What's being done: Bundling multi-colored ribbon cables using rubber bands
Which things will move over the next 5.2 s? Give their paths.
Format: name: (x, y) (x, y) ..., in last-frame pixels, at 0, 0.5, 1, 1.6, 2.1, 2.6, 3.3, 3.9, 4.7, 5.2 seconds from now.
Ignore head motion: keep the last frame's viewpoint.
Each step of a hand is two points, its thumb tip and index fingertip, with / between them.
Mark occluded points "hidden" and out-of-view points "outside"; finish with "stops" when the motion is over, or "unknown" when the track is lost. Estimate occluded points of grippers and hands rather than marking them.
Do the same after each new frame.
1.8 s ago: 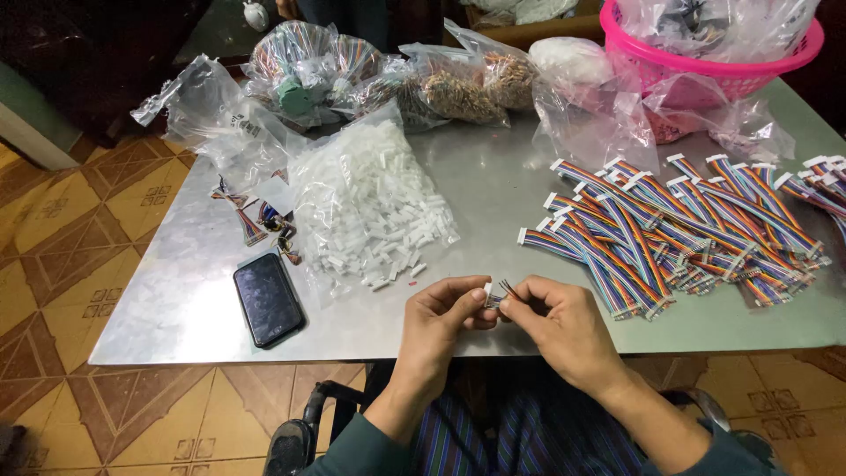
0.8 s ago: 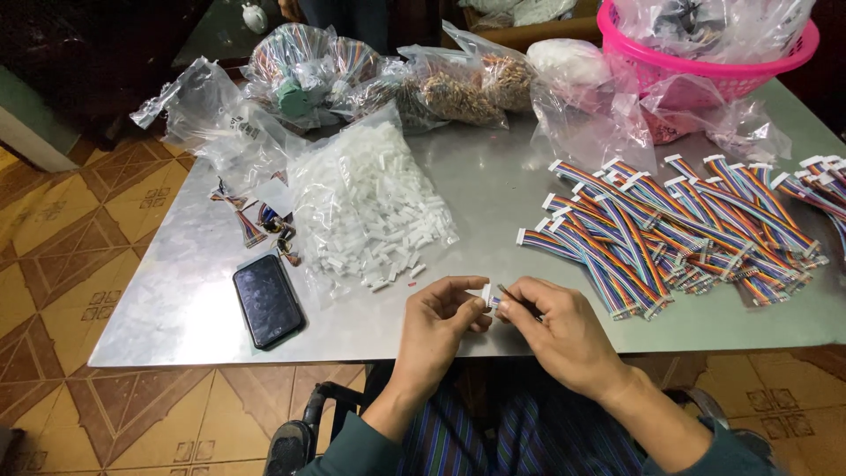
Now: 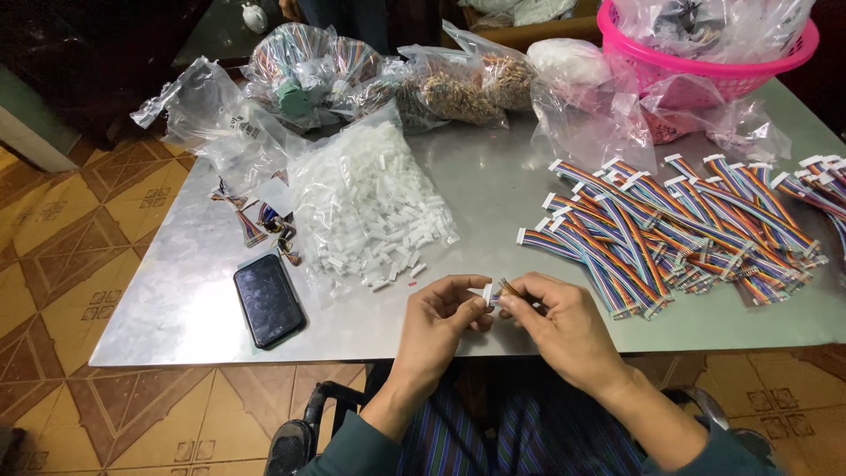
single rainbow ribbon cable with white connectors: (500, 297) (507, 301) (505, 300) (502, 299) (505, 302) (504, 302) (495, 296) (494, 299) (525, 330) (527, 364)
left hand: (486, 299)/(491, 285) (479, 297)/(483, 280) (484, 299)/(489, 282) (481, 299)/(491, 284) (482, 299)/(488, 286) (483, 299)/(485, 287) (479, 287)/(479, 315) (475, 290)/(480, 316) (469, 299)/(495, 306) (479, 301)/(472, 326)
right hand: (502, 298)/(506, 315) (490, 315)/(498, 312) (498, 310)/(499, 314) (492, 309)/(499, 326) (491, 312)/(505, 326) (492, 310)/(505, 323) (489, 306)/(490, 322) (488, 308)/(490, 324) (507, 287)/(506, 292) (482, 321)/(490, 339)

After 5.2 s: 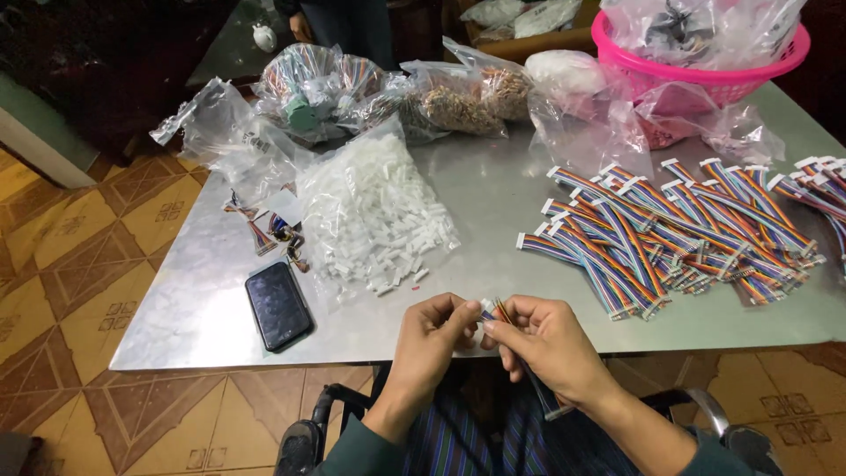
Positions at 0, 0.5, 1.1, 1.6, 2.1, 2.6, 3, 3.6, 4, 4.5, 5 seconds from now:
single rainbow ribbon cable with white connectors: (526, 364) (522, 367) (547, 330) (504, 308) (523, 338) (533, 364) (517, 381) (539, 363) (548, 370) (547, 374) (550, 377)
left hand: (479, 303)/(472, 327) (480, 302)/(476, 332) (553, 396)/(540, 409) (518, 363)/(513, 384) (539, 402)/(530, 419) (517, 357)/(494, 330) (511, 321)/(501, 324) (498, 329)/(496, 313) (490, 316)/(492, 307) (490, 309)/(497, 308) (492, 312)/(500, 310)
right hand: (482, 322)/(490, 340) (480, 325)/(490, 336) (534, 279)/(533, 287) (505, 341)/(511, 350) (530, 303)/(531, 305) (523, 305)/(532, 318) (502, 334)/(513, 351) (516, 310)/(517, 317) (518, 312)/(516, 319) (510, 317)/(505, 324) (512, 319)/(507, 324)

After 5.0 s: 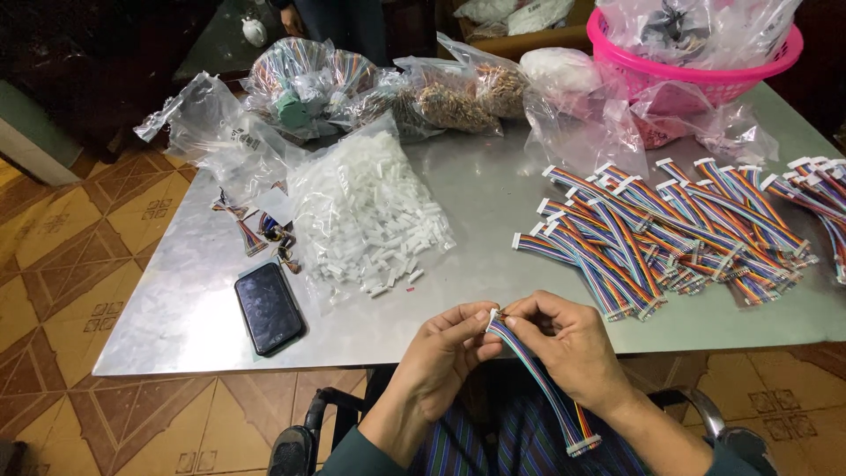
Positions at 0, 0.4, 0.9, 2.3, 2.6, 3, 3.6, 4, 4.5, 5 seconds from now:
single rainbow ribbon cable with white connectors: (547, 379) (547, 382) (543, 379) (511, 336) (509, 332) (510, 331) (527, 360) (507, 371) (509, 376) (516, 379)
right hand: (508, 321)/(503, 326) (508, 318)/(505, 328) (508, 321)/(505, 329) (508, 319)/(499, 323) (507, 316)/(504, 323) (503, 319)/(500, 328) (499, 323)/(497, 323) (494, 331)/(498, 336) (497, 334)/(502, 344) (498, 324)/(498, 335)

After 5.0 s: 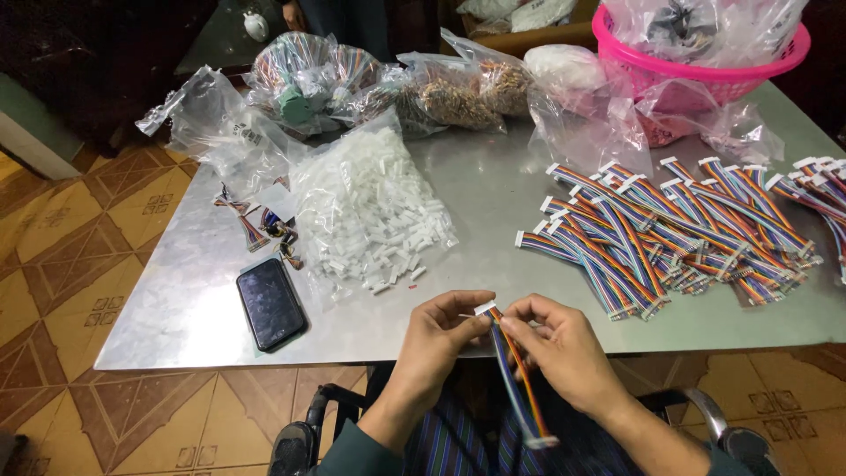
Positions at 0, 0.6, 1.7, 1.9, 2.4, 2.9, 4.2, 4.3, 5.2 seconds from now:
single rainbow ribbon cable with white connectors: (518, 374) (535, 369) (520, 362) (513, 361) (505, 368) (496, 365) (519, 383) (522, 374) hidden
left hand: (490, 321)/(494, 298) (488, 309)/(488, 301) (490, 316)/(483, 290) (489, 319)/(480, 293) (492, 316)/(479, 293) (486, 314)/(471, 288) (484, 306)/(485, 317) (482, 303)/(486, 310) (492, 316)/(494, 312)
right hand: (500, 320)/(500, 330) (496, 330)/(494, 340) (503, 349)/(513, 365) (507, 337)/(507, 346) (499, 337)/(499, 357) (492, 349)/(491, 361) (493, 360)/(503, 370) (500, 351)/(505, 359) (587, 242)/(640, 195)

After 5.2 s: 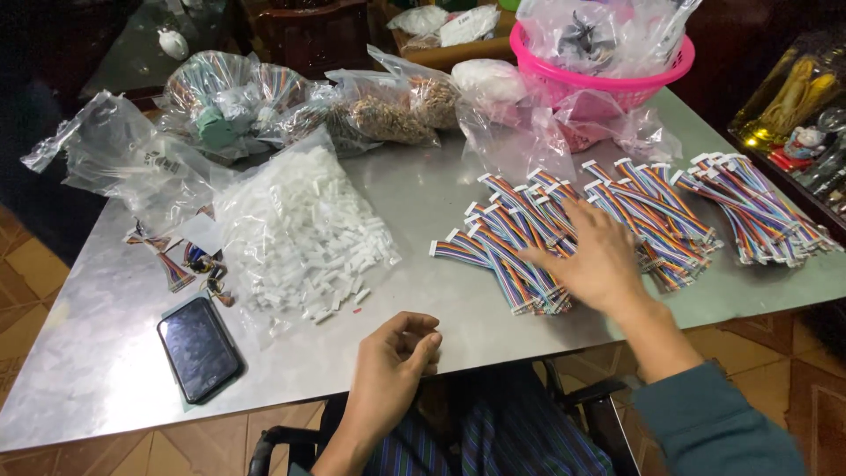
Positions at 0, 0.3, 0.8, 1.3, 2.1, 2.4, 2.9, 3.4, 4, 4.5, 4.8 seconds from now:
bunch of rainbow ribbon cables: (579, 235) (575, 234) (524, 251) (507, 262) (492, 253) (499, 258) (507, 249) (526, 193) (513, 196) (497, 206) (486, 209)
left hand: (437, 336)/(440, 330) (453, 327)/(441, 298) (505, 288)/(461, 239) (490, 243)/(434, 229) (510, 252)/(480, 233) (521, 263)/(484, 242) (530, 258)/(480, 223) (540, 209)/(510, 191) (527, 231)/(462, 141) (518, 224)/(482, 161) (500, 221)/(462, 186)
right hand: (522, 250)/(566, 200) (638, 210)/(672, 188) (587, 243)/(608, 235) (565, 239)/(586, 250) (507, 230)/(504, 243) (504, 234)/(509, 250) (503, 230)/(510, 248) (504, 187)/(502, 199) (491, 207)/(496, 195) (476, 220)/(484, 201) (465, 231)/(480, 205)

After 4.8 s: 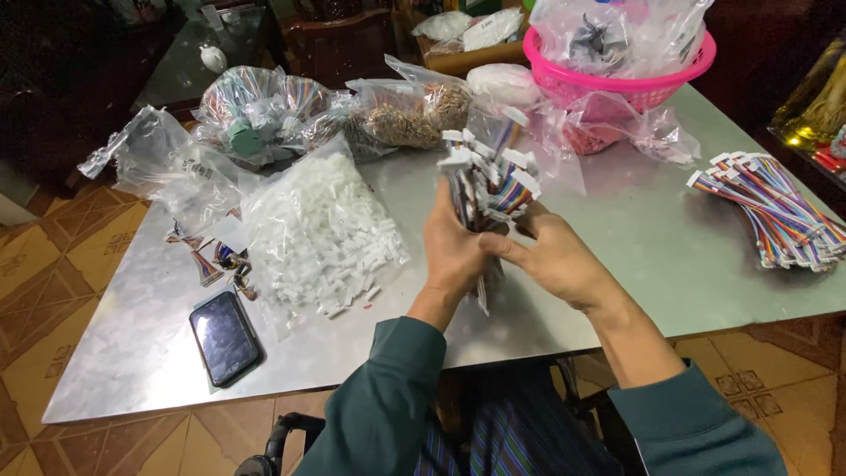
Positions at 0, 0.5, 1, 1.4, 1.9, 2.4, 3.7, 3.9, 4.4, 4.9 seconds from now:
bunch of rainbow ribbon cables: (486, 212) (469, 224) (454, 228) (458, 244) (426, 273) (439, 284) (440, 282) (441, 284) (437, 284) (449, 303)
thin rubber band: hidden hidden hidden hidden hidden hidden (507, 150) (502, 151) (483, 208) (465, 264)
left hand: (505, 223)/(469, 189) (498, 231)/(468, 209) (492, 241)/(472, 210) (481, 241)/(474, 223) (431, 236)/(423, 235) (446, 250)/(456, 261) (442, 251)/(447, 242) (444, 255)/(447, 244) (446, 258)/(447, 245) (477, 279)/(463, 267)
right hand: (465, 232)/(485, 208) (480, 236)/(508, 229) (414, 254)/(417, 112) (418, 262)/(407, 145) (450, 311)/(456, 244) (480, 207)/(473, 192) (523, 156)/(513, 155) (508, 160)/(504, 163) (486, 189)/(482, 195) (467, 265)/(469, 247)

